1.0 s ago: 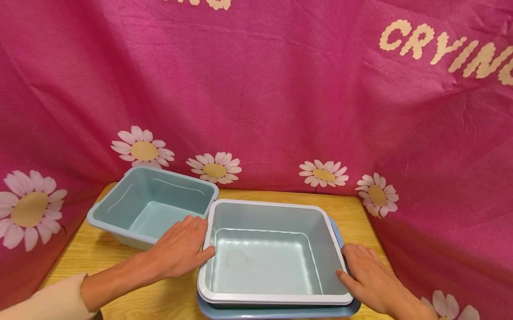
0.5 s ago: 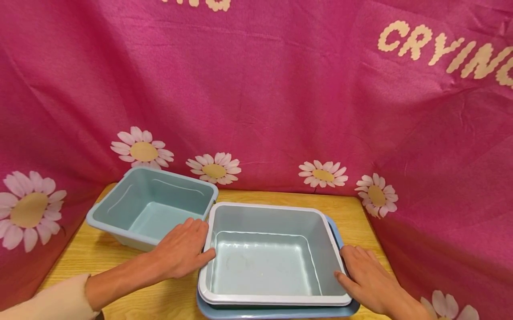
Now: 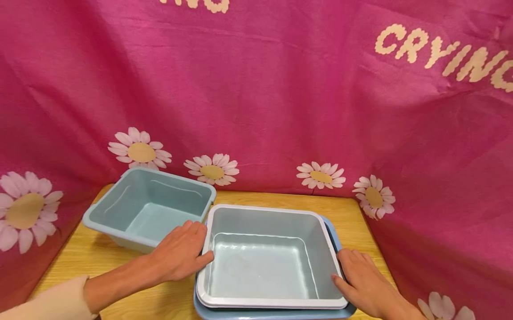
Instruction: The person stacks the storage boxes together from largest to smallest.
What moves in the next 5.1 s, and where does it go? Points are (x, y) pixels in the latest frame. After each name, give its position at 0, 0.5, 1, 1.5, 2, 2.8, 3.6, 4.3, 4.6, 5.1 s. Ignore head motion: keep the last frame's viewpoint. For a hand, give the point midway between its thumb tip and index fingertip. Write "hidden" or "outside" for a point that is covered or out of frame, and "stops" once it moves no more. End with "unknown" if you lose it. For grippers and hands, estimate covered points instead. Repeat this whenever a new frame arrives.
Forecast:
pale grey storage box with white rim: (270, 258) (270, 258) (271, 258) (271, 258) (273, 260) (274, 262) (262, 271) stops
left hand: (213, 241) (213, 243) (213, 243) (213, 244) (216, 245) (217, 250) (192, 229) (164, 203) (155, 197) (141, 191)
right hand: (332, 265) (331, 266) (331, 266) (331, 267) (334, 268) (337, 269) (327, 232) (287, 208) (271, 203) (249, 195)

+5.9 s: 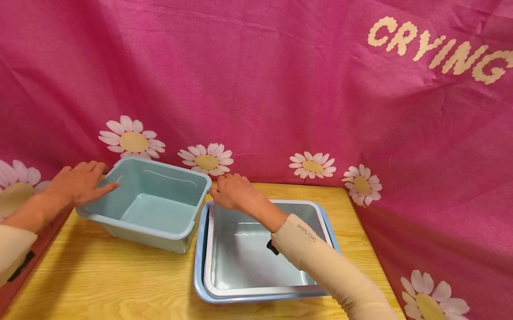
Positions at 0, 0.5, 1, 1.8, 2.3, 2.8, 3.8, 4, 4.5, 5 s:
light teal storage box: (146, 201) (146, 201) (146, 201) (147, 200) (147, 199) (147, 198) (143, 183) (142, 178) (141, 171) (146, 163)
left hand: (121, 179) (117, 177) (115, 177) (113, 184) (112, 187) (104, 189) (96, 172) (94, 165) (90, 158) (92, 151)
right hand: (221, 186) (213, 191) (210, 188) (206, 197) (207, 195) (207, 199) (210, 183) (210, 181) (214, 176) (223, 169)

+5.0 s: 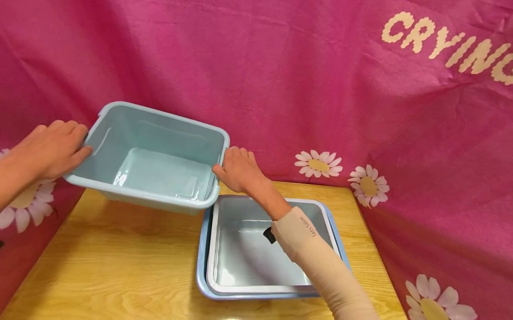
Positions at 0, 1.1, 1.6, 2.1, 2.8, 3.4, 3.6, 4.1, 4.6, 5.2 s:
light teal storage box: (151, 158) (161, 137) (177, 134) (191, 140) (220, 153) (241, 166) (245, 170) (259, 184) (277, 197) (289, 208)
left hand: (98, 145) (97, 126) (110, 124) (123, 131) (149, 145) (167, 163) (166, 168) (178, 186) (196, 197) (207, 206)
right hand: (228, 166) (245, 152) (262, 150) (277, 152) (306, 158) (326, 165) (331, 167) (344, 178) (358, 186) (362, 192)

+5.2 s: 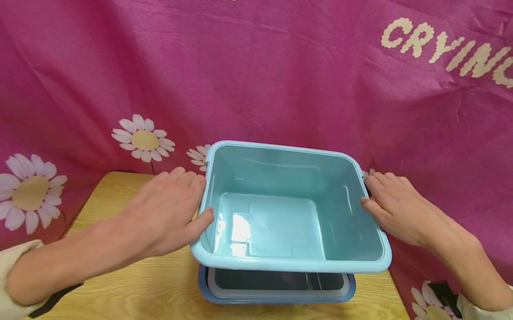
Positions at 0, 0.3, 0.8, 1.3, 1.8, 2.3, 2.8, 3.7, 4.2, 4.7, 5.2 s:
light teal storage box: (288, 208) (290, 212) (289, 217) (291, 221) (289, 225) (287, 229) (285, 233) (282, 239) (281, 240) stops
left hand: (208, 204) (211, 208) (214, 210) (219, 213) (221, 217) (222, 221) (222, 223) (222, 232) (221, 234) stops
right hand: (361, 194) (362, 198) (360, 206) (360, 209) (356, 215) (353, 219) (348, 224) (340, 229) (338, 230) (336, 230) (333, 232)

